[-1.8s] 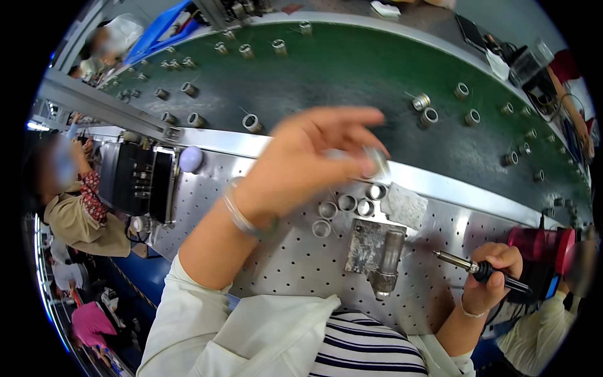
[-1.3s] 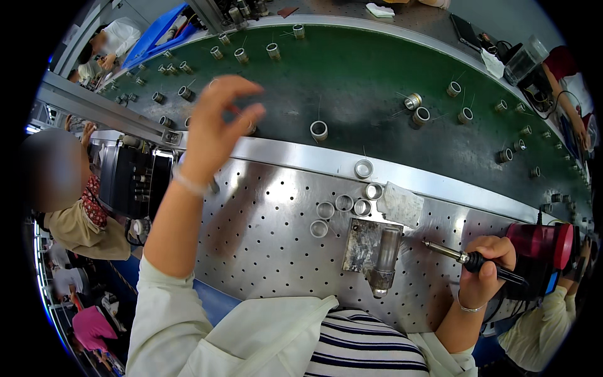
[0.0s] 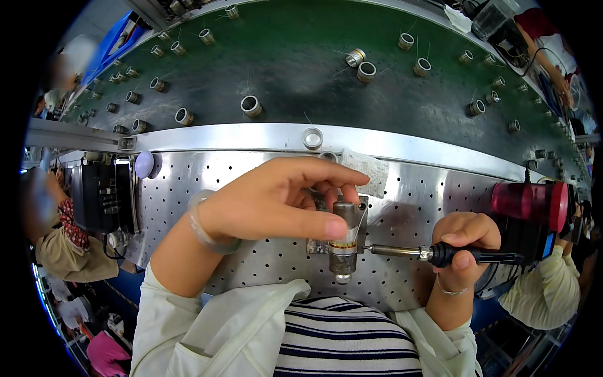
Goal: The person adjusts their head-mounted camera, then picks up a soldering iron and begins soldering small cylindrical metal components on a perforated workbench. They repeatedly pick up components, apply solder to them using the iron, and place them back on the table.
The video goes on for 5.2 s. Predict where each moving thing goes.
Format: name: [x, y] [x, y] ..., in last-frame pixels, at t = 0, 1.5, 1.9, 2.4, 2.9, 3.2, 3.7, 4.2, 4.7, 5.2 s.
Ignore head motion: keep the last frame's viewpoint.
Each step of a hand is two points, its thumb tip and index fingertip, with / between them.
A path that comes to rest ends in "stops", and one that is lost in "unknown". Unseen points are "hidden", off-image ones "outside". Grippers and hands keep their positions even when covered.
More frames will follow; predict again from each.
small metal coil cylinder: [344, 239] [349, 237] [346, 237] [349, 238] [349, 238] [350, 238] [354, 238] [355, 237] [358, 237] [362, 236]
left hand: [344, 243]/[364, 186] [338, 253]/[342, 241] [336, 249]/[367, 191] [344, 251]/[374, 185] [341, 234]/[368, 180] [343, 236]/[366, 177] [349, 242]/[372, 179] [352, 241]/[372, 177] unknown
right hand: [455, 259]/[453, 236] [429, 274]/[441, 244] [428, 273]/[441, 245] [446, 265]/[453, 236] [441, 270]/[447, 240] [442, 261]/[450, 234] [436, 273]/[446, 240] [436, 275]/[447, 242] [440, 273]/[450, 243] [438, 275]/[450, 246]

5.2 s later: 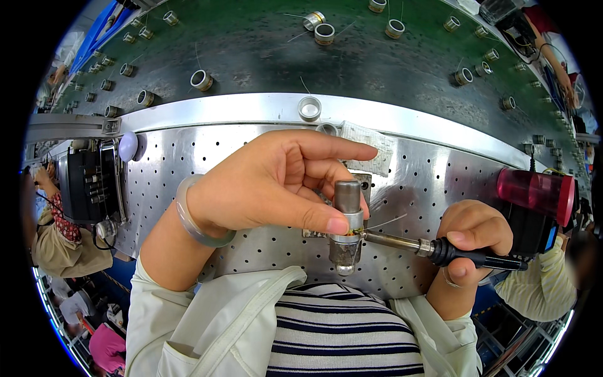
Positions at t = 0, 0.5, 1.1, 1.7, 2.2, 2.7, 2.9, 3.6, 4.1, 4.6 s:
black-handled soldering iron: [443, 252] [445, 249] [446, 252] [448, 247] [484, 227] [477, 225] [478, 227] [477, 232] [458, 245] [454, 246]
small metal coil cylinder: [350, 225] [354, 224] [357, 224] [359, 223] [309, 80] [147, 57] stops
small metal coil cylinder: hidden hidden hidden hidden [269, 192] [269, 192] [286, 198] [364, 222] [366, 225] [369, 224]
right hand: [439, 273]/[454, 240] [443, 270]/[456, 233] [440, 272]/[457, 239] [447, 265]/[458, 230] [504, 239]/[493, 212] [496, 234]/[485, 213] [499, 238]/[487, 214] [494, 242]/[488, 213] [464, 253]/[467, 230] [451, 258]/[465, 229]

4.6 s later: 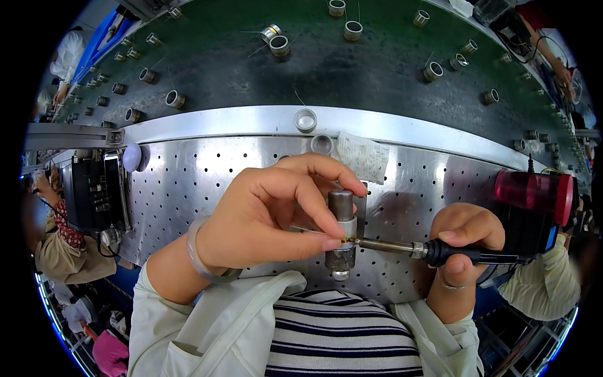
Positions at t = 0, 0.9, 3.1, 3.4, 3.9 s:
small metal coil cylinder: [345, 233] [343, 233] [357, 233] [360, 231] [364, 230]
left hand: [335, 249]/[333, 236] [328, 240]/[350, 205] [344, 241]/[366, 164] [351, 240]/[369, 163] [355, 240]/[372, 164]

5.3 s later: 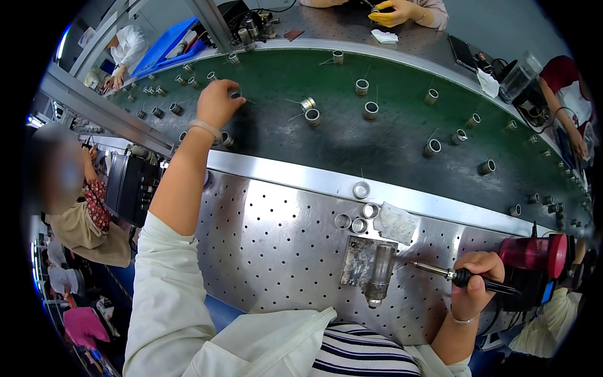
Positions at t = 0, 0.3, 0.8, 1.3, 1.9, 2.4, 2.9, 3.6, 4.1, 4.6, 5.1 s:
black-handled soldering iron: [462, 277] [461, 276] [460, 280] [461, 284] [459, 283] [469, 287] [467, 291] [454, 281] [451, 289] stops
small metal coil cylinder: [307, 104] [310, 105] [363, 218] [366, 229] [370, 244] [391, 240] [390, 270] [392, 271] [395, 270] stops
left hand: [242, 98]/[239, 81] [302, 112]/[317, 98] [363, 206]/[375, 203] [392, 232]/[404, 245] [381, 241]/[407, 209] [435, 183]/[441, 202] [431, 196]/[439, 214] [389, 270]/[409, 242] [387, 278]/[396, 267] [384, 280]/[387, 269] [384, 282]/[386, 271]
right hand: [474, 280]/[473, 265] [474, 277]/[472, 265] [472, 281]/[469, 271] [472, 287]/[471, 273] [471, 288]/[469, 271] [484, 291]/[478, 276] [478, 295]/[478, 277] [459, 290]/[463, 272] [455, 295]/[459, 278] [453, 299]/[460, 281] [452, 305]/[460, 284]

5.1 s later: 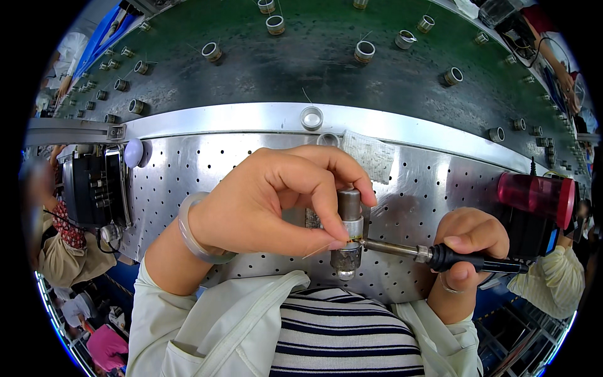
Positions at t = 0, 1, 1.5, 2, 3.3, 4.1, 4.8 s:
black-handled soldering iron: [442, 257] [447, 257] [451, 255] [461, 246] [458, 252] [460, 254] [468, 248]
small metal coil cylinder: [351, 232] [360, 232] [369, 233] [372, 233] [381, 232] [385, 230] [389, 230]
left hand: [337, 251]/[334, 238] [343, 237]/[371, 201] [361, 242]/[390, 173] [357, 237]/[386, 165] [370, 240]/[392, 169] [374, 239]/[392, 166] [377, 237]/[398, 165]
right hand: [444, 276]/[452, 243] [446, 279]/[457, 244] [452, 273]/[462, 243] [470, 259]/[474, 227] [458, 269]/[468, 239] [456, 272]/[470, 241] [472, 261]/[479, 234]

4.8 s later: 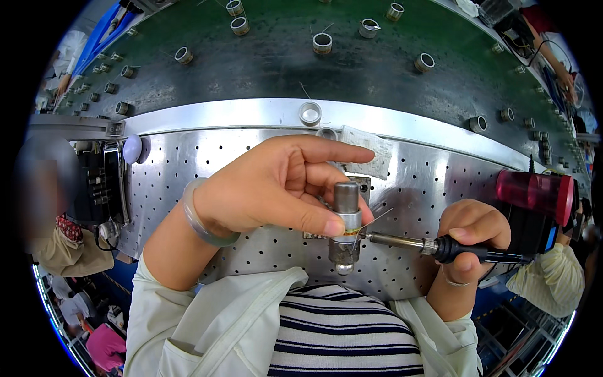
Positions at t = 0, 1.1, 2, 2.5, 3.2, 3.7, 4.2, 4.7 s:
black-handled soldering iron: [446, 249] [459, 242] [462, 242] [458, 240] [442, 250] [443, 252] [445, 254] [445, 257]
small metal coil cylinder: [347, 225] [160, 74] [158, 95] stops
small metal coil cylinder: [239, 26] [239, 26] [278, 100] [339, 202] [342, 227] [346, 228] stops
left hand: [335, 233]/[366, 158] [177, 84]/[179, 63] [270, 104]/[278, 89] [331, 193]/[357, 169] [331, 236]/[357, 180] [332, 248]/[334, 228] [329, 249]/[332, 235] [331, 236]/[367, 188]
right hand: [450, 263]/[459, 233] [476, 253]/[470, 222] [476, 251]/[474, 225] [476, 250]/[470, 222] [450, 260]/[453, 231] [449, 267]/[454, 234] [446, 273]/[457, 237] [442, 277]/[457, 243]

